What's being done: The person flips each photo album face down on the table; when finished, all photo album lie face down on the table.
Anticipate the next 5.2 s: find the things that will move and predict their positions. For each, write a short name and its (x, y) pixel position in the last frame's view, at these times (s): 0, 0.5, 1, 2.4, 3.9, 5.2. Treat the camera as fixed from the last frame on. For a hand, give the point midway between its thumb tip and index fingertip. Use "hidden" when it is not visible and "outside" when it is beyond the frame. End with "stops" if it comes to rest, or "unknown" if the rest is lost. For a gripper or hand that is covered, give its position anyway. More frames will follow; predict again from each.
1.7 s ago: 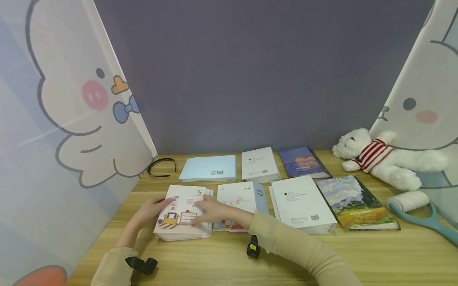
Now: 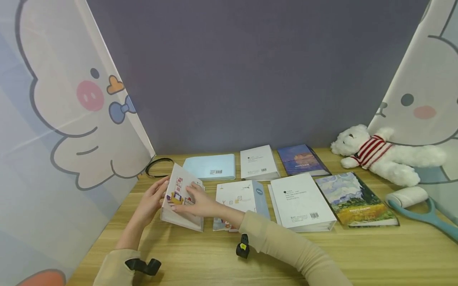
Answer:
left hand: (163, 181) (165, 180) (163, 184) (178, 183) (180, 200) (180, 201)
right hand: (175, 198) (175, 193) (176, 188) (189, 185) (196, 199) (193, 207)

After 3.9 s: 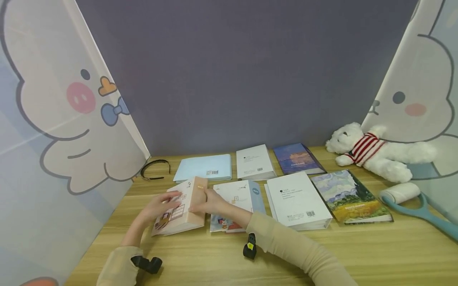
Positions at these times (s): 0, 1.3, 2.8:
left hand: (176, 201) (176, 202) (160, 163)
right hand: (192, 200) (189, 209) (323, 153)

